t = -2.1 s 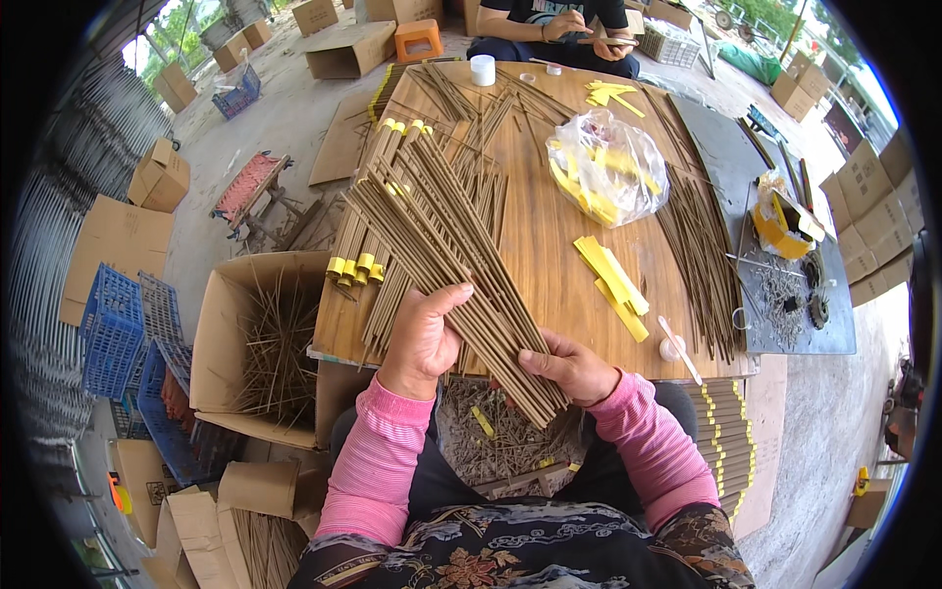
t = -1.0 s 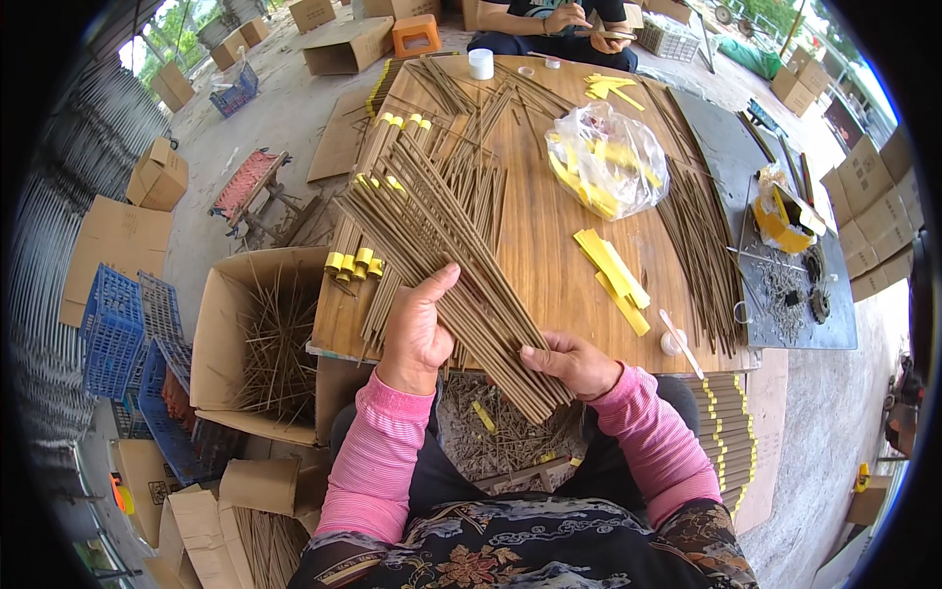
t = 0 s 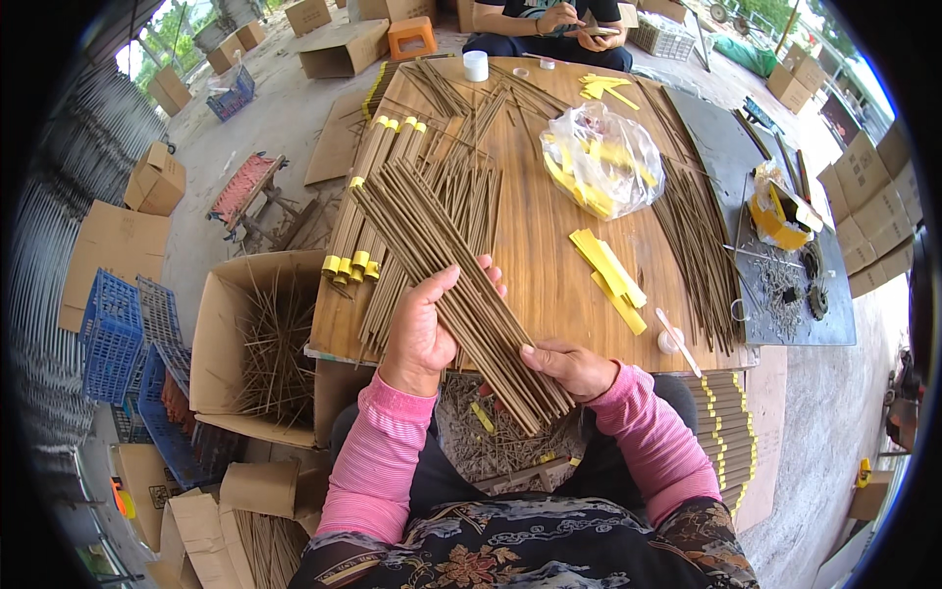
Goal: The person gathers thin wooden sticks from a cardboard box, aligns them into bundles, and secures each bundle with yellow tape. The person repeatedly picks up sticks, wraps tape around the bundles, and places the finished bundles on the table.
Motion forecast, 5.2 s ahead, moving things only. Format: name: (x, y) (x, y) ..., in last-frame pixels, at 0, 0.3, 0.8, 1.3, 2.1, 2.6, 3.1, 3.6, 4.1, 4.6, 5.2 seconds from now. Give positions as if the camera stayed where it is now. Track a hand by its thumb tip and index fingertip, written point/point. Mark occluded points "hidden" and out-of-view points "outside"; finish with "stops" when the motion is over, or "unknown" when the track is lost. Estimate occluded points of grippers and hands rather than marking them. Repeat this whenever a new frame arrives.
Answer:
bundle of thin wooden sticks: (462, 297) (462, 297) (456, 297) (441, 299) (432, 315) (453, 299) (469, 294) (457, 293) (456, 302) (493, 281) (444, 283)
single thin wooden stick: hidden hidden hidden hidden hidden hidden hidden hidden (333, 292) (201, 319) hidden
left hand: (453, 264)/(481, 259) (456, 268)/(475, 258) (463, 272)/(467, 263) (452, 281)/(462, 276) (429, 273)/(442, 263) (467, 283)/(473, 272) (482, 288)/(490, 269) (364, 257)/(365, 243) (282, 260)/(287, 267) (214, 341)/(212, 345) (375, 254)/(426, 230)
right hand: (525, 347)/(494, 368) (527, 349)/(491, 364) (522, 347)/(494, 355) (507, 358)/(509, 358) (291, 259)/(287, 243) (492, 388)/(478, 384) (506, 409)/(496, 399) (504, 410)/(501, 402) (516, 422)/(513, 408) (525, 402)/(521, 392) (505, 409)/(492, 398)

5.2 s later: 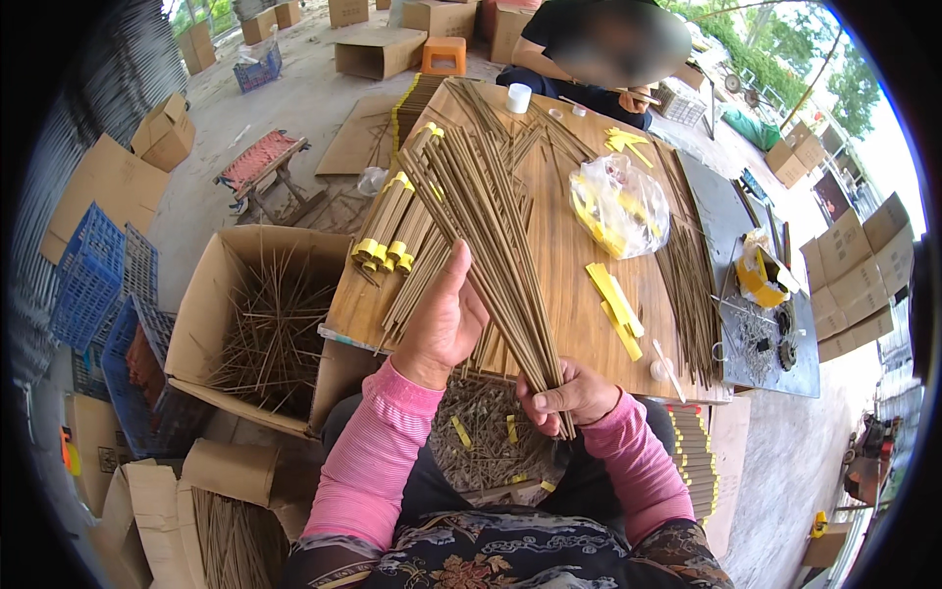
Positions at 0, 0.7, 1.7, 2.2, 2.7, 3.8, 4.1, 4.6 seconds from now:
bundle of thin wooden sticks: (503, 280) (490, 300) (508, 291) (525, 284) (520, 284) (504, 294) (505, 294) (515, 290)
left hand: (453, 239)/(494, 230) (491, 282)/(502, 246) (490, 302)/(510, 253) (487, 275)/(493, 262) (486, 271)/(486, 266) (436, 260)/(435, 255) (442, 253)/(438, 250) (446, 262)/(447, 261)
right hand: (535, 403)/(520, 394) (527, 386)/(502, 379) (530, 384)/(518, 370) (542, 377)/(533, 359) (539, 378)/(532, 363) (545, 392)/(531, 368) (544, 395)/(530, 370) (546, 388)/(533, 357)

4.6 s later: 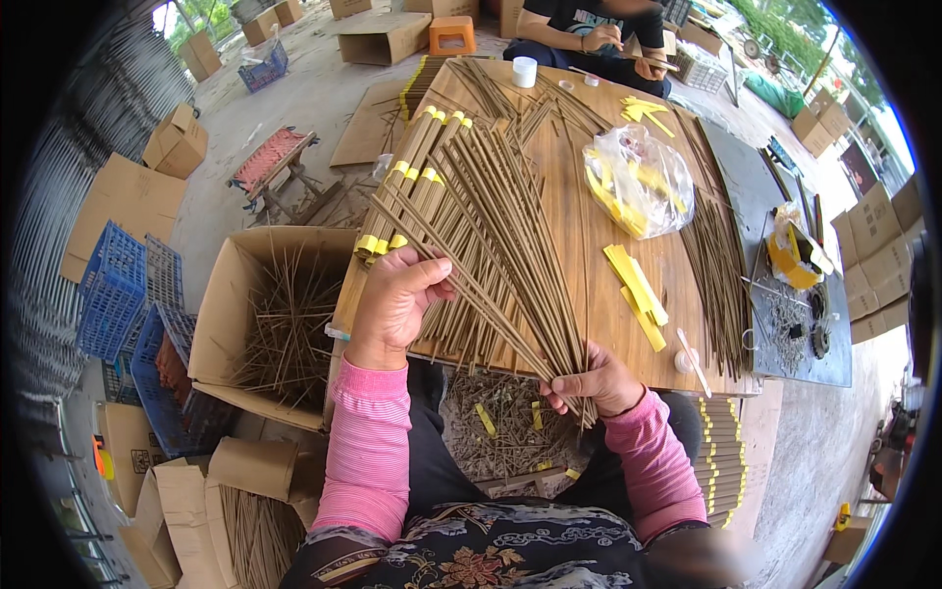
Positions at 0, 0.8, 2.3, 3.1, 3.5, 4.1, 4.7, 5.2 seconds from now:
bundle of thin wooden sticks: (518, 283) (525, 279) (509, 291) (509, 295) (507, 297) stops
left hand: (440, 258)/(443, 257) (456, 255)/(456, 259) (505, 279)/(504, 248) (491, 290)/(499, 253) (506, 281)/(501, 247) (500, 282)/(499, 252) (507, 282)/(502, 253) (512, 278)/(511, 257)
right hand: (556, 387)/(543, 354) (555, 387)/(543, 355) (551, 379)/(535, 368) (557, 363)/(534, 362) (553, 371)/(530, 370) (560, 359)/(529, 364) (555, 363)/(526, 366) (552, 365)/(524, 368)

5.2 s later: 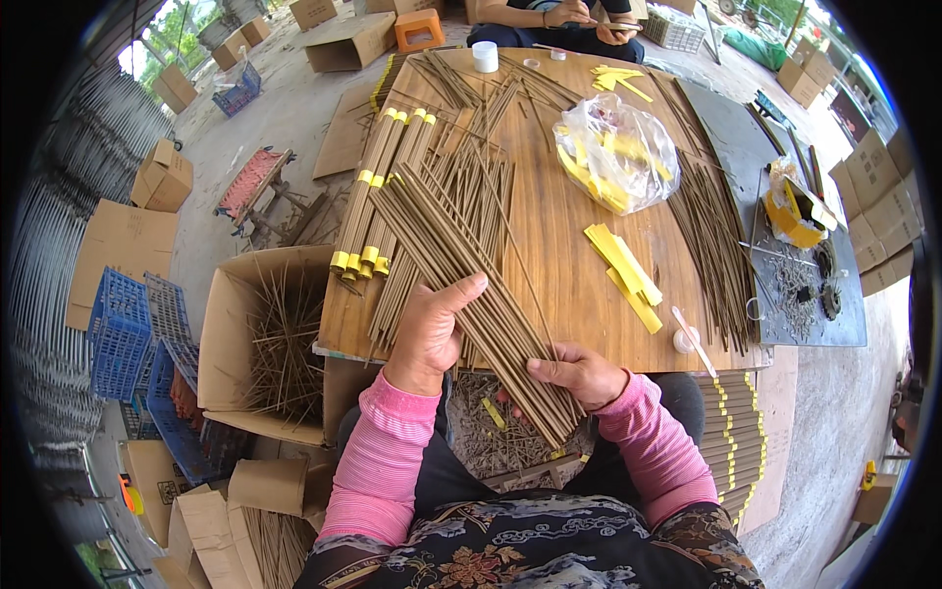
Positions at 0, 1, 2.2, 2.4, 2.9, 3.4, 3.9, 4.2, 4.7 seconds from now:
bundle of thin wooden sticks: (480, 306) (480, 312) (524, 243) (520, 245) (480, 273) (441, 334) (447, 382) (497, 468) (465, 454)
left hand: (478, 279)/(476, 257) (477, 281)/(486, 270) (604, 250)/(586, 221) (601, 247)/(583, 248) (509, 239)/(498, 250) (402, 262)/(425, 289) (442, 316)/(446, 342) (459, 384)/(469, 415) (357, 349)/(383, 387)
right hand: (533, 364)/(506, 368) (528, 372)/(502, 385) (539, 321)/(543, 282) (531, 316)/(546, 290) (510, 364)/(520, 349) (503, 438)/(505, 421) (507, 462)/(524, 449) (528, 537)/(540, 529) (531, 517)/(550, 494)

